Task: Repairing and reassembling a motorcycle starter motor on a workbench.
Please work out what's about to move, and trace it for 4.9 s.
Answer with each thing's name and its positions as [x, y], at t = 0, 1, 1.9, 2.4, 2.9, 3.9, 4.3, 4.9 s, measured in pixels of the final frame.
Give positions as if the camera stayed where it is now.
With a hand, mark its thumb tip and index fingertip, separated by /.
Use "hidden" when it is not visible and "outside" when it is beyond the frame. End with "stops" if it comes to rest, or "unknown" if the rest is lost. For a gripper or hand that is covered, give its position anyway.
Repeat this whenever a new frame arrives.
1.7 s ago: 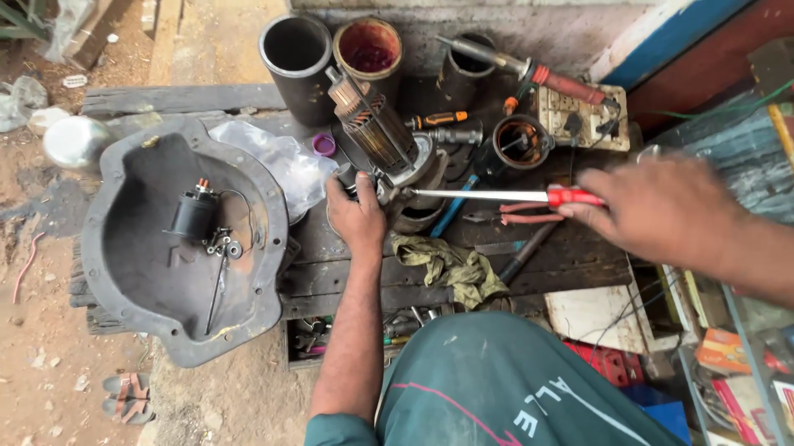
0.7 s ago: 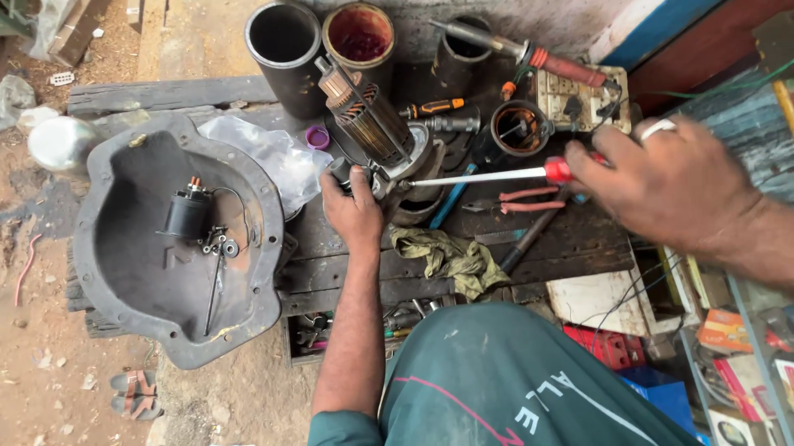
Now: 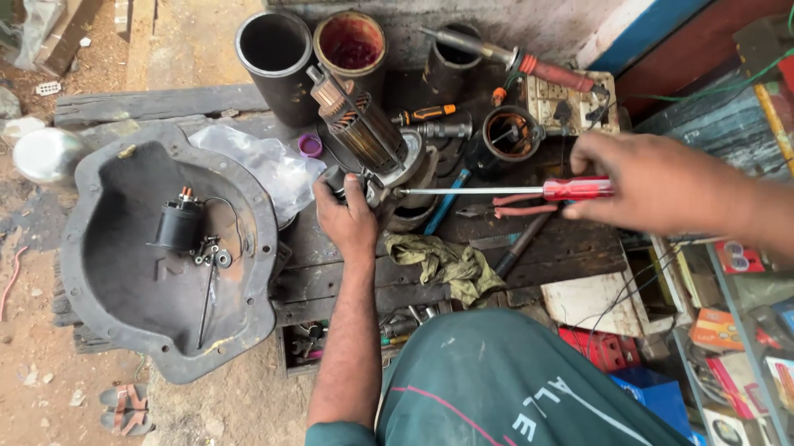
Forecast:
red-handled screwdriver: [541, 190] [546, 186] [541, 185] [537, 170] [536, 183] [538, 191] [542, 177] [595, 224]
starter motor armature and housing assembly: [372, 142] [375, 134] [375, 136] [374, 133] [374, 138] [376, 137] [373, 128] [386, 131]
right hand: [570, 198]/[594, 190] [567, 187]/[595, 176] [571, 209]/[587, 185] [579, 206]/[582, 168] [568, 189]/[577, 162] [558, 205]/[589, 199] [556, 200]/[584, 172] [607, 240]/[609, 216]

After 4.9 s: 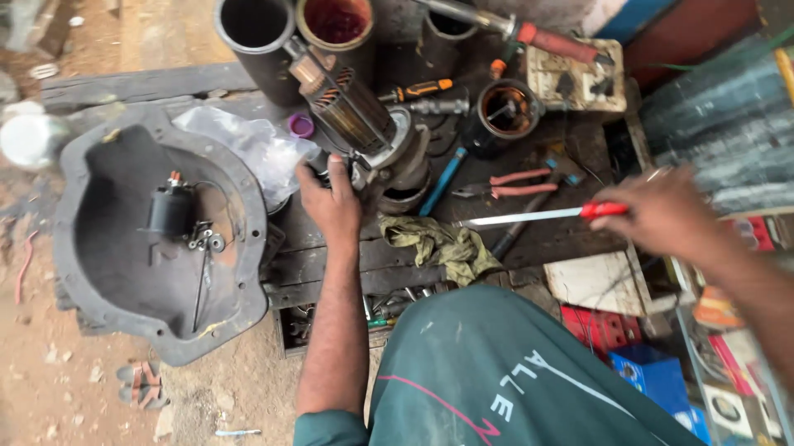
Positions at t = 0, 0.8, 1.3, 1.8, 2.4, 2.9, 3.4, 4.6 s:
red-handled screwdriver: [579, 212] [490, 201] [504, 208] stops
starter motor armature and housing assembly: [363, 125] [361, 124] [364, 128] [396, 127] [415, 168] [418, 168] [415, 165] [416, 159]
left hand: [332, 156]/[313, 154] [326, 150]/[292, 164] [298, 181]/[305, 168] [340, 190]/[304, 163] [381, 235]/[340, 205] [381, 222]/[360, 205] [378, 184]/[369, 173] [337, 192]/[371, 167]
right hand: [592, 227]/[595, 202] [498, 210]/[489, 181] [370, 69]/[344, 95] [423, 63]/[371, 89] [438, 116]/[382, 116] [435, 198]/[431, 92] [435, 185]/[423, 84] [411, 190]/[418, 123]

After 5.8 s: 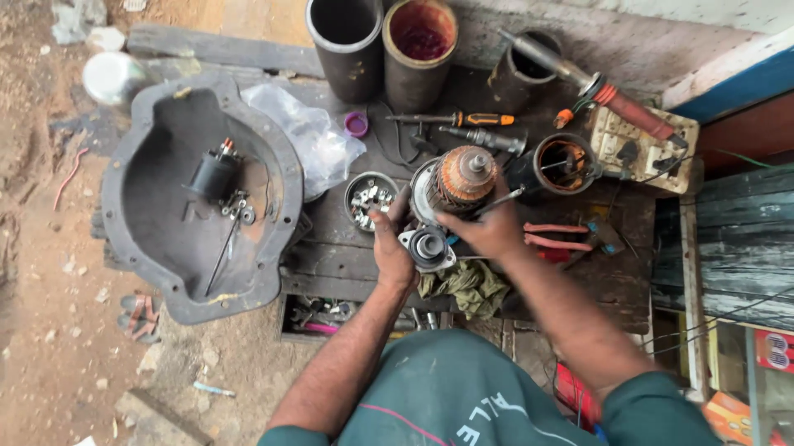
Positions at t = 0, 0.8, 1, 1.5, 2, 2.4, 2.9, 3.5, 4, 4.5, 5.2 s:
flat metal washer: [247, 216] [247, 216] [247, 216] [247, 216] [247, 216] [247, 216] [247, 216] [247, 216] [247, 216] [253, 212] [262, 205]
left hand: [370, 212]/[410, 189] [376, 214]/[410, 189] [393, 209]/[406, 194] [423, 230]/[420, 221] [423, 236]/[421, 229] [423, 238]/[421, 226] [414, 239]/[417, 227] [427, 280]/[406, 219] [431, 272]/[410, 220] [275, 216]/[250, 195] [250, 203]/[252, 205]
right hand: [443, 208]/[479, 159] [432, 210]/[474, 162] [457, 220]/[488, 175] [469, 255]/[466, 247] [459, 267]/[467, 223] [463, 253]/[462, 232] [438, 254]/[435, 224] [434, 258]/[430, 231] [432, 263]/[432, 221] [487, 292]/[491, 262] [500, 315]/[507, 289]

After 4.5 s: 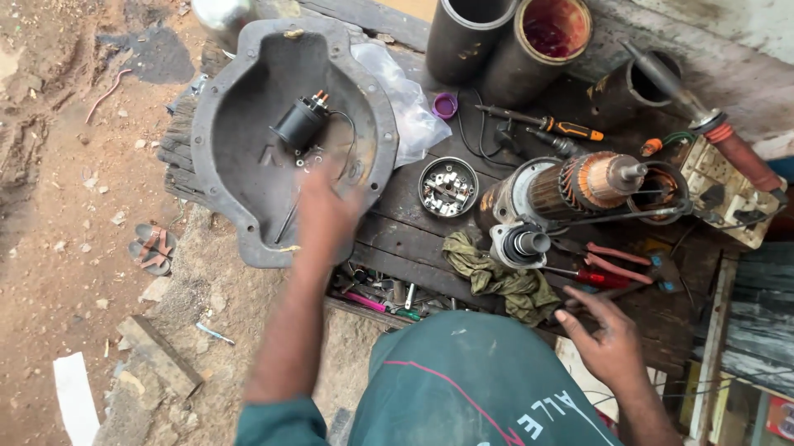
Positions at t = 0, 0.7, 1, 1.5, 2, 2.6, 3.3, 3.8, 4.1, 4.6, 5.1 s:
flat metal washer: [332, 172] [342, 168] [347, 166] [577, 319] [614, 317] [662, 189] [649, 183] [674, 189] stops
left hand: [365, 184]/[345, 156] [323, 162]/[323, 164] [349, 169]/[347, 165] [552, 325]/[569, 315] [580, 319]/[595, 312] [630, 206]/[671, 160] [584, 190]/[605, 156] [456, 288]/[454, 266] [424, 330]/[417, 319] [414, 324]/[404, 321] [396, 299]/[395, 297]
right hand: [561, 315]/[571, 286] [561, 339]/[571, 315] [552, 344]/[560, 319] [568, 339]/[582, 300] [604, 339]/[619, 319] [644, 205]/[656, 165] [654, 196]/[656, 183] [670, 229]/[674, 235] [550, 282]/[555, 267] [566, 276]/[572, 259] [576, 290]/[581, 275]

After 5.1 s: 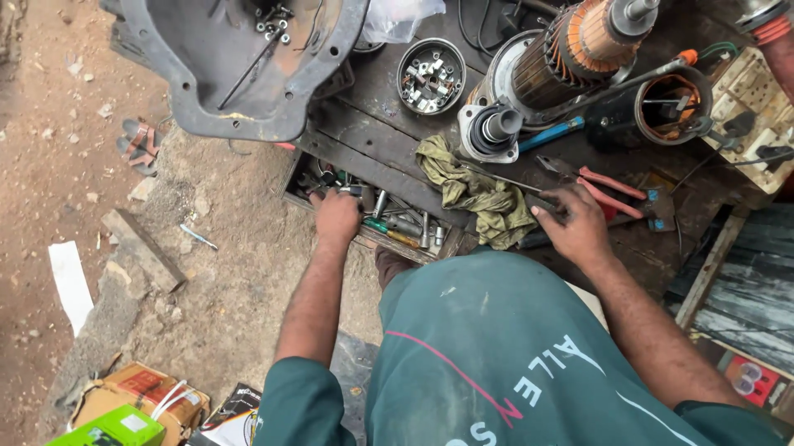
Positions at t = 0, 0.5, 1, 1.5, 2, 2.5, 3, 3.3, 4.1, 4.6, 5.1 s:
long thin metal rod: hidden hidden hidden hidden outside [657, 26] [766, 46] outside outside outside [521, 177]
left hand: [354, 209]/[354, 208] [355, 203]/[354, 204] [341, 200]/[343, 198] [393, 197]/[397, 162] [617, 62]/outside [613, 60]/[624, 24] [615, 68]/[624, 26] [623, 85]/[635, 24] [542, 74]/[538, 59] [513, 98]/[513, 79] [379, 220]/[379, 184]
right hand: [535, 210]/[544, 195] [488, 218]/[499, 195] [468, 229]/[474, 205] [435, 242]/[440, 229] [789, 9]/[753, 11] [712, 18]/[697, 13] [745, 45]/[716, 37] [790, 67]/[751, 51] [758, 23]/[723, 29] [779, 65]/[744, 58] [448, 195]/[436, 196]

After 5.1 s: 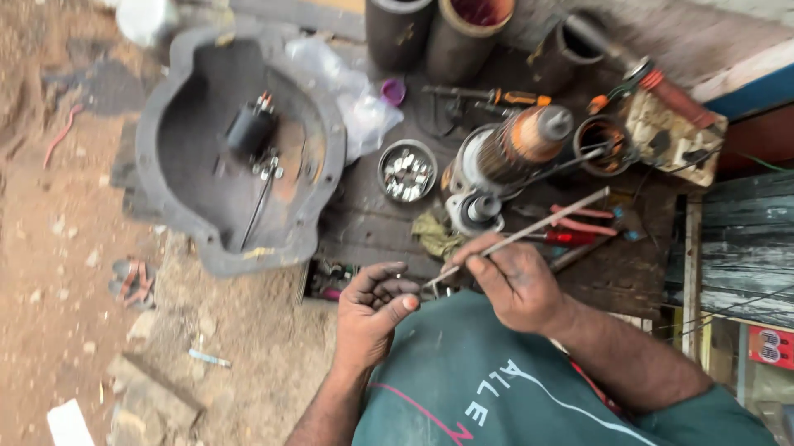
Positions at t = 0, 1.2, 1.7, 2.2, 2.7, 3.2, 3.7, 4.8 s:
olive green rag: [435, 233] [475, 264] [623, 260] [743, 256] [761, 244] [713, 236] [589, 268] [484, 265]
left hand: [412, 298]/[402, 267] [471, 298]/[457, 241] [602, 259]/[609, 239] [770, 287]/[733, 218] [758, 261]/[736, 236] [752, 271]/[707, 240] [610, 267]/[582, 218] [377, 329]/[388, 299]
right hand: [469, 264]/[457, 266] [491, 252]/[486, 241] [625, 296]/[643, 239] outside/[790, 194] outside [738, 256]/[733, 208] [630, 285]/[626, 229] outside

